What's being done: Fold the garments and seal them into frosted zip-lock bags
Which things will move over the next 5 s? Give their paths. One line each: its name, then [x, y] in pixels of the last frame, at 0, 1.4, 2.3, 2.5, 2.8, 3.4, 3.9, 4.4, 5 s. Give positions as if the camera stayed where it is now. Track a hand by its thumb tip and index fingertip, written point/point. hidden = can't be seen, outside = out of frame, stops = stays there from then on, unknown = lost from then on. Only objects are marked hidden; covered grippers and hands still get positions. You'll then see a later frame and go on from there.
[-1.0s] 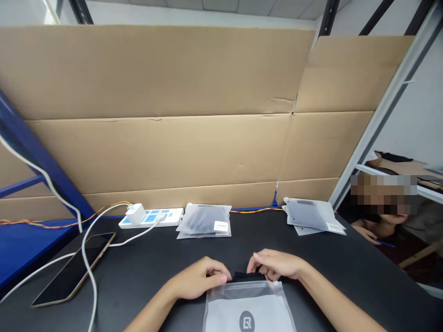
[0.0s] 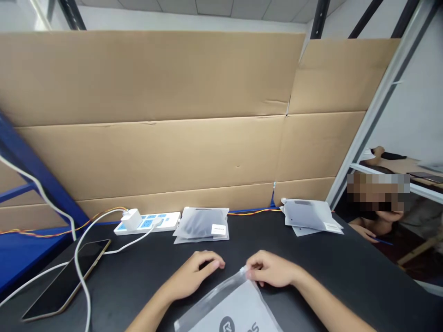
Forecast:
frosted zip-lock bag with ROCKBROS logo: [232, 312] [236, 255] [195, 216] stops
frosted zip-lock bag: [310, 215] [310, 215] [310, 215] [310, 215] [310, 215] [310, 215] [303, 214] [228, 293] [220, 284]
left hand: [222, 265]/[226, 275] [197, 239]/[206, 249] [218, 284]/[229, 264] [219, 282]/[231, 263] [218, 280]/[230, 261] [216, 277]/[227, 260] [215, 280]/[226, 263] [216, 263]/[218, 263] [206, 247]/[204, 256]
right hand: [246, 279]/[251, 286] [249, 241]/[244, 234] [255, 241]/[250, 229] [254, 239]/[250, 228] [254, 238]/[250, 228] [283, 228]/[274, 216] [308, 225]/[302, 212] [233, 307]/[227, 288] [227, 259]/[230, 263]

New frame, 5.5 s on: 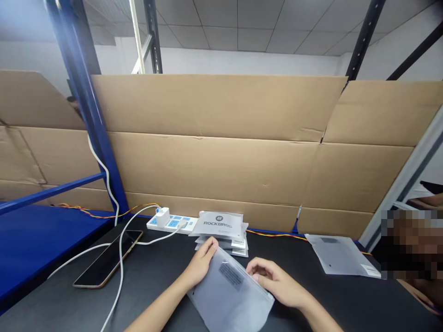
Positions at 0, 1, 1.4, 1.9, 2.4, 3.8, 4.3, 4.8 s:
frosted zip-lock bag: [230, 295] [150, 320] [152, 306] [150, 295] stops
navy blue garment: hidden [278, 309] [280, 318] [278, 318] [268, 330] hidden outside [254, 315]
left hand: [218, 243]/[216, 252] [162, 255]/[163, 259] [176, 253]/[180, 250] outside/[275, 314] outside/[247, 308] unknown
right hand: [254, 278]/[249, 276] [288, 295]/[283, 289] [296, 296]/[287, 301] [294, 320]/[287, 301] [306, 325]/[304, 309] unknown

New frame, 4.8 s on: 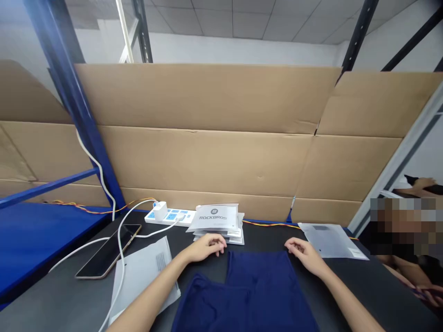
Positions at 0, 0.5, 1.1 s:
navy blue garment: [249, 297] [249, 305] [251, 308]
left hand: [225, 246]/[226, 250] [226, 244]/[226, 249] [234, 255]/[228, 255]
right hand: [287, 244]/[285, 249] [288, 247]/[286, 250] [286, 254]/[285, 255]

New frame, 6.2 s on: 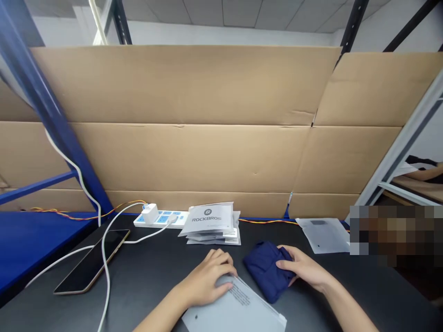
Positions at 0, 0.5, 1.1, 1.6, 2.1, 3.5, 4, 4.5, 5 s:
frosted zip-lock bag: [232, 309] [247, 312] [244, 317] [261, 328] [257, 322] [246, 319] [260, 299] [246, 294] [221, 258]
navy blue garment: [269, 269] [256, 258] [257, 279] [264, 298] [256, 288] hidden hidden hidden hidden
left hand: [230, 287]/[238, 279] [234, 279]/[235, 281] [243, 282]/[240, 284] [247, 312]/[249, 299] [240, 286]/[244, 285] [245, 281]/[242, 288] [228, 280]/[227, 280] [226, 261]/[228, 260] [220, 251]/[227, 259]
right hand: [277, 261]/[272, 252] [267, 259]/[264, 252] [264, 293]/[255, 278] [272, 313]/[259, 299] [265, 263]/[260, 284] [244, 282]/[241, 274] [268, 249]/[267, 243] [260, 303]/[251, 271] unknown

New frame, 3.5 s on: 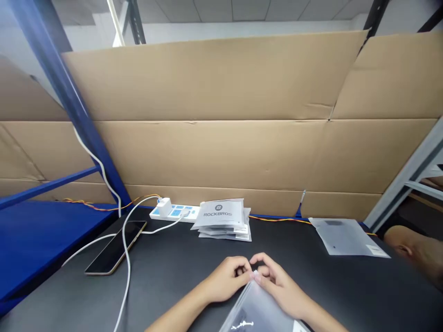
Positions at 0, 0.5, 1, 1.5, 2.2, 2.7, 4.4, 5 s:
frosted zip-lock bag: [258, 312] [270, 294] [256, 288] [231, 252] [206, 215] [215, 215] stops
frosted zip-lock bag: [346, 237] [346, 237] [346, 237] [346, 237] [346, 237] [346, 237] [346, 237] [303, 267]
left hand: [255, 275]/[253, 282] [239, 273]/[238, 273] [237, 254]/[238, 254] [231, 244]/[237, 253] [233, 255]/[235, 262] [247, 287]/[255, 265] [250, 279]/[258, 261] [248, 278]/[256, 261]
right hand: [255, 276]/[252, 268] [280, 245]/[278, 240] [271, 298]/[262, 266] unknown

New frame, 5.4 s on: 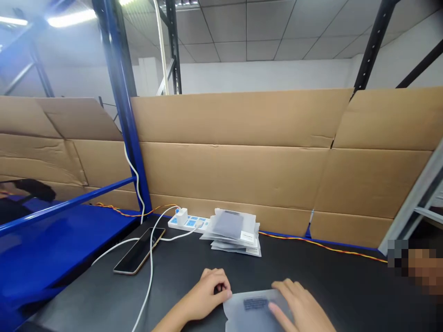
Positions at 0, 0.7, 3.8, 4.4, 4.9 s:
frosted zip-lock bag: [255, 313] [253, 316] [184, 281] stops
left hand: [231, 295]/[230, 299] [226, 277]/[223, 288] [263, 322]/[261, 315] [223, 308]/[225, 312] unknown
right hand: [271, 309]/[269, 290] [238, 285]/[241, 293] [312, 319]/[311, 300] outside unknown

